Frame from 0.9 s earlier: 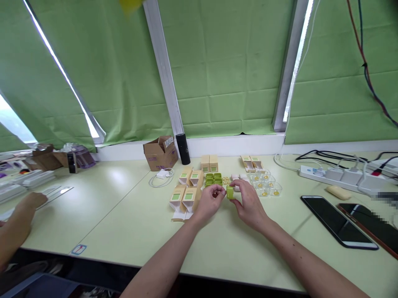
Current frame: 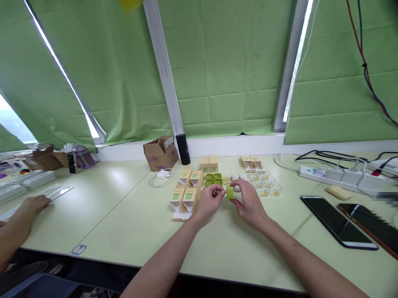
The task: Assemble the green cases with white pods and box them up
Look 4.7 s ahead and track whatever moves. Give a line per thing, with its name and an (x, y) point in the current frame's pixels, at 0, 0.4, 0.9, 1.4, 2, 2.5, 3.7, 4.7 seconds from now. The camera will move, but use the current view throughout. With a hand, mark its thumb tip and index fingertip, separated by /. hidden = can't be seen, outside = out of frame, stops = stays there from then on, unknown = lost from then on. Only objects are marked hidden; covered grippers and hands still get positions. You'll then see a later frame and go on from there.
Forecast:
left hand: (228, 191)/(225, 194) (227, 191)/(224, 195) (227, 191)/(224, 194) (226, 190)/(223, 193) (225, 191)/(223, 180) (228, 195)/(229, 182) stops

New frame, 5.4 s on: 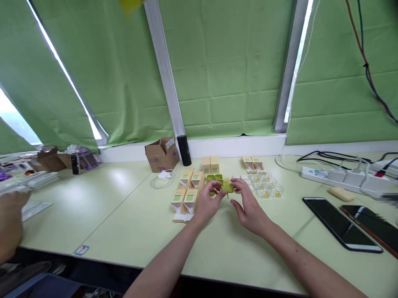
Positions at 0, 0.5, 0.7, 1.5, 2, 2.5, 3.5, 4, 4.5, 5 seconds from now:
green case: (227, 188) (226, 192) (228, 192) (231, 188) (231, 191) (232, 194) (221, 183) (221, 183) (219, 183) (216, 181)
white pod: hidden hidden hidden hidden hidden hidden (239, 188) (240, 186) (241, 182) (241, 179)
left hand: (225, 190)/(222, 185) (224, 186)/(220, 194) (222, 185)/(221, 195) (229, 194)/(226, 186) (226, 193)/(225, 186) (232, 203)/(232, 185) (220, 189)/(218, 176) (219, 189)/(218, 178) (217, 188)/(216, 178) (215, 185)/(214, 177)
right hand: (233, 199)/(229, 185) (232, 200)/(228, 186) (232, 198)/(229, 186) (233, 193)/(232, 184) (233, 195)/(232, 189) (232, 194)/(230, 190) (244, 191)/(239, 184) (245, 190)/(238, 188) (242, 183)/(242, 181) (244, 179)/(240, 177)

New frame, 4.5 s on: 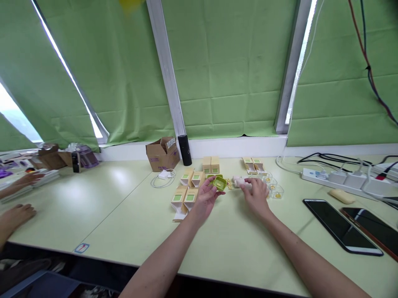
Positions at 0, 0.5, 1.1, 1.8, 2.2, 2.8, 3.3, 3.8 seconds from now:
green case: (220, 183) (217, 182) (219, 183) (222, 185) (226, 187) (227, 190) stops
white pod: (242, 183) (241, 180) (239, 183) (239, 185) (235, 187) (234, 190) stops
left hand: (217, 188)/(217, 178) (216, 185)/(215, 177) (217, 186)/(216, 178) (219, 186)/(222, 179) (223, 186)/(224, 181) (229, 190)/(226, 185) (231, 191)/(227, 186) (232, 193)/(227, 188)
right hand: (242, 183)/(242, 182) (245, 180)/(241, 178) (244, 186)/(242, 179) (239, 188)/(239, 180) (236, 186)/(234, 182) (232, 189)/(232, 187) stops

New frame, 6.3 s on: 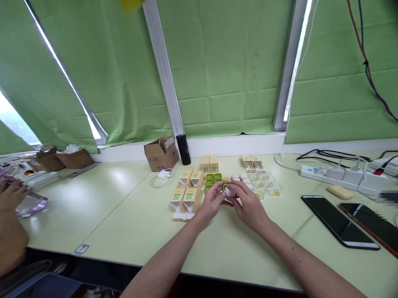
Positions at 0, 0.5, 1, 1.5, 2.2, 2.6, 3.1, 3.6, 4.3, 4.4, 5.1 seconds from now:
white pod: (229, 191) (229, 192) (228, 191) (228, 190) (227, 192) (227, 191) (227, 191) (227, 191) (229, 185) (228, 183) hidden
left hand: (229, 192)/(230, 182) (229, 192)/(229, 182) (230, 191)/(227, 182) (229, 192)/(229, 182) (233, 194)/(230, 184) (233, 194)/(229, 184) (233, 194)/(229, 184) (232, 192)/(229, 183) (222, 185)/(229, 183) (224, 186)/(229, 183) (227, 192)/(224, 182)
right hand: (233, 195)/(225, 186) (233, 195)/(225, 187) (233, 195)/(226, 189) (233, 195)/(226, 187) (232, 195)/(225, 188) (232, 195)/(225, 188) (232, 195)/(225, 189) (232, 197)/(225, 185) (233, 192)/(235, 182) (233, 191)/(236, 182) (235, 185)/(232, 180)

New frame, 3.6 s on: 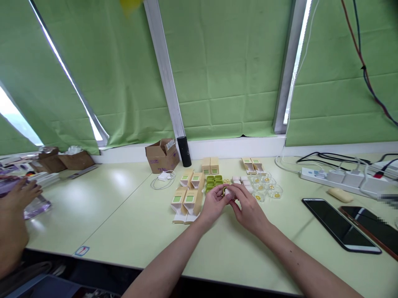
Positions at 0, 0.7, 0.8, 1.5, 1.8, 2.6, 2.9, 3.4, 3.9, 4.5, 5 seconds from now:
green case: (225, 190) (228, 190) (229, 190) (230, 189) (231, 191) (231, 193) (230, 193) (219, 190) (214, 187) stops
white pod: (228, 193) (229, 187) (229, 185) hidden hidden hidden hidden (222, 188) (216, 184) stops
clear cover with yellow sticker: (260, 196) (260, 196) (260, 196) hidden hidden hidden hidden hidden hidden (241, 200) (238, 201)
left hand: (233, 194)/(230, 185) (223, 187)/(230, 185) (225, 188)/(230, 185) (228, 194)/(225, 184) (232, 198)/(226, 182) (234, 199)/(227, 188) (235, 196)/(231, 192) (217, 182)/(222, 189) (209, 178)/(216, 184) stops
right hand: (232, 199)/(226, 187) (233, 194)/(236, 184) (234, 193)/(236, 184) (235, 187)/(233, 182) (236, 185)/(232, 185) (240, 186)/(236, 199) (241, 185)/(235, 197) (239, 190)/(236, 196) (260, 195)/(257, 192) (248, 206)/(243, 206) (246, 207)/(237, 195)

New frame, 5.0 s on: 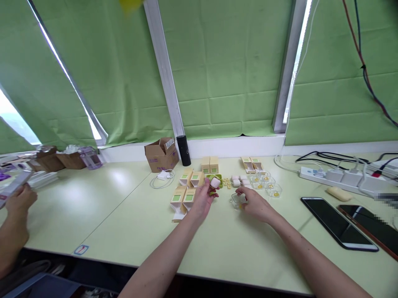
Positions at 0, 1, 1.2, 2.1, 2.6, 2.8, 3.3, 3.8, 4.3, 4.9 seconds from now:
green case: (213, 186) (212, 184) (212, 182) (221, 181) (225, 184) (226, 184) (227, 185) stops
white pod: (215, 183) (214, 181) (213, 179) (223, 184) (228, 188) stops
clear cover with yellow sticker: (237, 200) (240, 189) (236, 191) (232, 193) (231, 193) (231, 193) (231, 194) (231, 194) (231, 191) (229, 191)
left hand: (208, 177)/(215, 183) (206, 176)/(212, 181) (208, 175)/(211, 180) (218, 180)/(221, 183) (224, 183)/(226, 187) (224, 183)/(226, 187) (226, 184)/(227, 186) (228, 186)/(228, 186) (225, 184)/(228, 189) (224, 183)/(227, 183)
right hand: (245, 206)/(236, 194) (243, 182)/(236, 180) (238, 189)/(237, 181) (234, 188)/(232, 186) (234, 189)/(234, 187) (233, 190)/(234, 188) (233, 190)/(234, 188) (234, 191)/(234, 188) (232, 194)/(233, 180) (230, 196)/(231, 182)

